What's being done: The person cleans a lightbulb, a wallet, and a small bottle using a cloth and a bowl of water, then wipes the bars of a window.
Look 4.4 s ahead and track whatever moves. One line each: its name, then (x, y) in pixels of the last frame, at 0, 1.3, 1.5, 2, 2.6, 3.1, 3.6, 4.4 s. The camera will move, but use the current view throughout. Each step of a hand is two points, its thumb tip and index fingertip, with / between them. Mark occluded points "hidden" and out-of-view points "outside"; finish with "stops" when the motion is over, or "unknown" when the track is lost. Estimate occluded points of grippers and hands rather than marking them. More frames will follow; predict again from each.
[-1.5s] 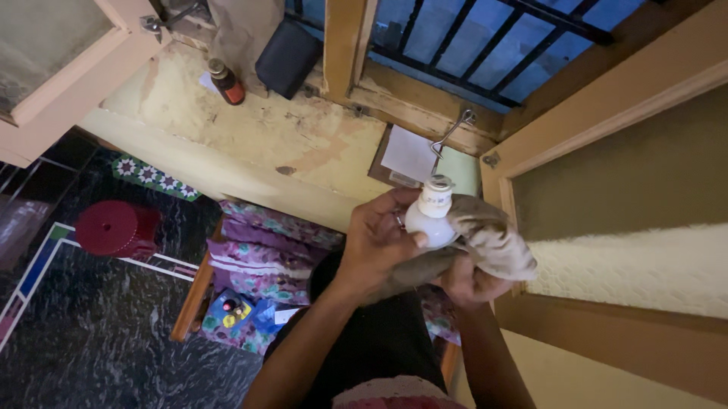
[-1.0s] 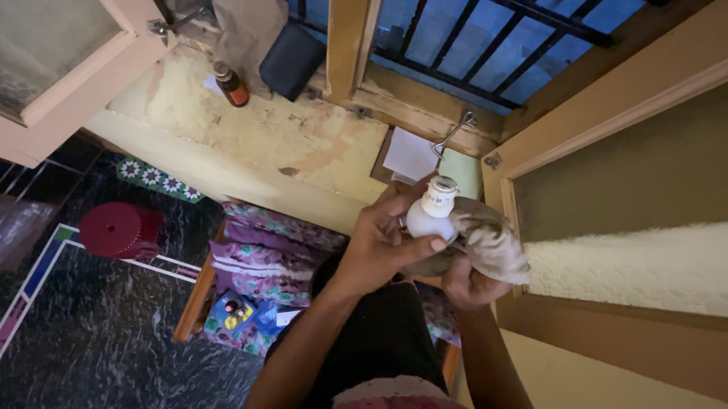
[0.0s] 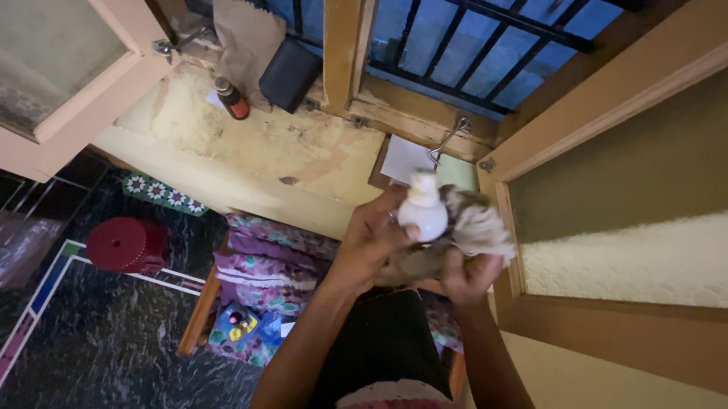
white light bulb: (423, 211) hidden hidden (416, 206) (431, 211) (440, 226) (440, 237) (421, 203)
beige cleaning cloth: (469, 231) (479, 237) (466, 234) (496, 247) (472, 218) (478, 225) (485, 223) (489, 227)
left hand: (414, 229)/(427, 199) (233, 293)/(204, 239) (234, 299)/(178, 214) (430, 233)/(397, 185) (426, 241)/(427, 203) (437, 250)/(432, 203) (435, 270)/(435, 209) (417, 236)/(419, 187)
right hand: (456, 249)/(475, 221) (485, 259)/(534, 238) (494, 259)/(522, 237) (495, 266)/(522, 243) (442, 203)/(466, 165) (480, 211)/(464, 192) (484, 220)/(475, 206) (479, 225)/(493, 220)

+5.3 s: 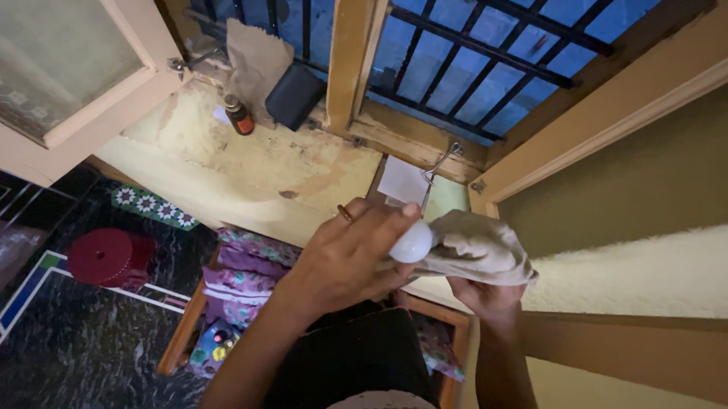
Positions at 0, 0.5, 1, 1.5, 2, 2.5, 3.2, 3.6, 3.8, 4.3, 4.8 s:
white light bulb: (411, 241) (414, 233) (387, 271) (405, 226) (447, 186) stops
beige cleaning cloth: (475, 250) (472, 256) (420, 276) (417, 297) (431, 305) (439, 301) (429, 295) (400, 301) (394, 284) (342, 275) (319, 274)
left hand: (413, 257)/(408, 205) (401, 233)/(377, 168) (386, 280)/(359, 208) (410, 239)/(390, 183) (448, 197)/(452, 153) (446, 199)/(448, 157) (382, 289)/(385, 265) (343, 291)/(337, 263) (331, 292)/(349, 294) (293, 294)/(296, 280) (241, 306)/(250, 302)
right hand: (436, 252)/(443, 233) (484, 258)/(518, 240) (430, 268)/(429, 249) (445, 286)/(442, 274) (459, 300)/(457, 289) (463, 295)/(458, 283) (458, 307)/(463, 280) (430, 320)/(428, 287) (427, 282)/(425, 258) (405, 263)/(380, 245) (413, 237)/(376, 233)

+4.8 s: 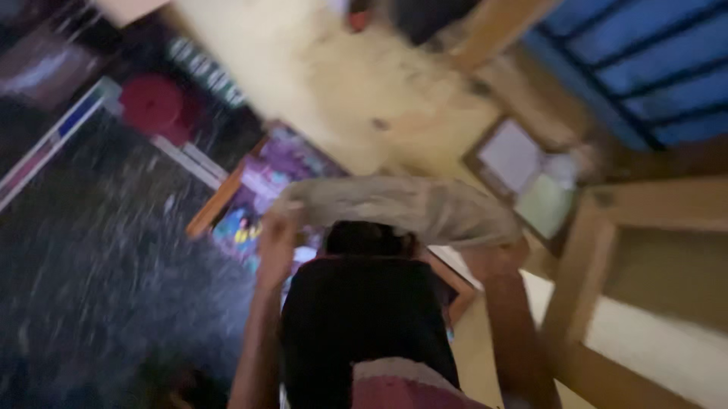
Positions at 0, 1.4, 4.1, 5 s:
beige cleaning cloth: (392, 208) (461, 207) (351, 160) (337, 190)
left hand: (303, 205)/(309, 203) (207, 156)/(159, 128) unknown
right hand: (513, 215)/(472, 191) (521, 182)/(497, 174) (367, 158)/(363, 133) (369, 186)/(367, 173)

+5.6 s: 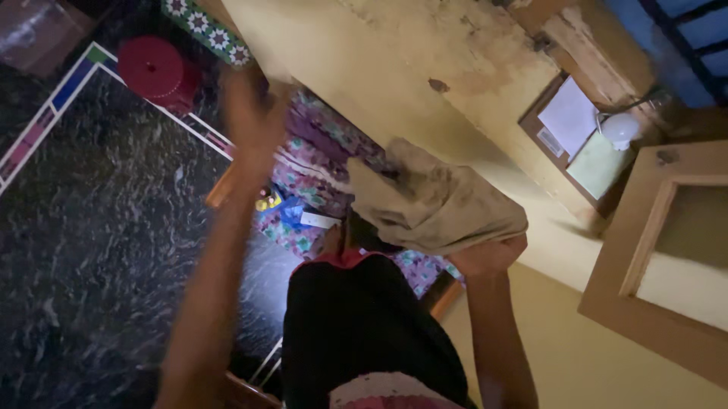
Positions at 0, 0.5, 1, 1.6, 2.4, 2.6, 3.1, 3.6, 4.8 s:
beige cleaning cloth: (438, 204) (450, 247) (404, 267) (454, 238) (455, 198) (468, 198) (481, 176) (507, 140) (505, 131)
left hand: (285, 90)/(270, 67) (417, 256)/(399, 252) (383, 222)/(371, 208) (454, 244)/(454, 217) (456, 226)/(449, 186) (474, 230)/(462, 188) (478, 207)/(460, 162) (514, 171)/(501, 134) (509, 164)/(495, 125)
right hand: (516, 213)/(477, 179) (497, 225)/(470, 216) (425, 330)/(417, 311) (473, 172)/(505, 145) (451, 157)/(479, 118) (469, 157)/(500, 122) (480, 123)/(513, 101) (490, 75)/(544, 61) (462, 83)/(517, 30)

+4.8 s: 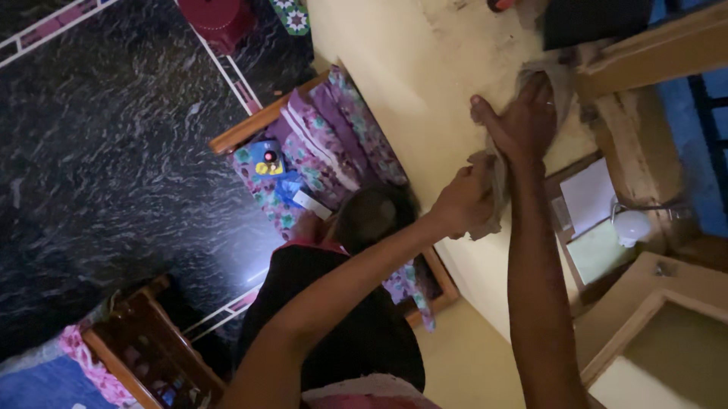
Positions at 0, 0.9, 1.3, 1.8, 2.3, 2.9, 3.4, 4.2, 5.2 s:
beige cleaning cloth: (498, 165) (464, 153) (428, 150) (539, 122) (526, 158) (484, 188) (515, 193) (564, 108) (523, 68)
left hand: (489, 196)/(490, 155) (444, 204)/(448, 161) (412, 197)/(419, 152) (475, 207)/(514, 166) (484, 200)/(482, 138) (469, 176)/(474, 138) (489, 205)/(495, 126) (323, 192)/(296, 137) (292, 288)/(277, 278)
right hand: (474, 104)/(544, 72) (428, 127)/(479, 66) (425, 119)/(426, 68) (559, 133)/(587, 84) (576, 174)/(597, 121) (460, 267)/(450, 253) (503, 212)/(535, 179) (510, 122)/(582, 95) (499, 98)/(540, 54)

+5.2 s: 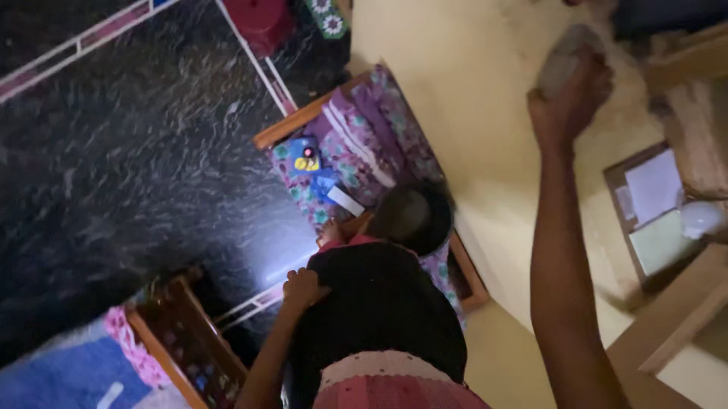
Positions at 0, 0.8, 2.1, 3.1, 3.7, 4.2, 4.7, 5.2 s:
beige cleaning cloth: (566, 62) (554, 58) (553, 48) (537, 38) (536, 35) (565, 48) (528, 74) (554, 59)
black wallet: (665, 16) (665, 16) (665, 16) (665, 16) outside outside outside (622, 74)
left hand: (329, 286)/(314, 276) (365, 283)/(358, 281) (362, 191)/(352, 184) (447, 52)/(460, 36) outside outside outside (533, 66)/(582, 18)
right hand: (540, 94)/(585, 47) (531, 96)/(567, 50) (512, 85)/(560, 40) (504, 61)/(554, 24) (502, 57)/(554, 19) (536, 48)/(587, 34) (581, 70)/(600, 59) (603, 63)/(669, 67)

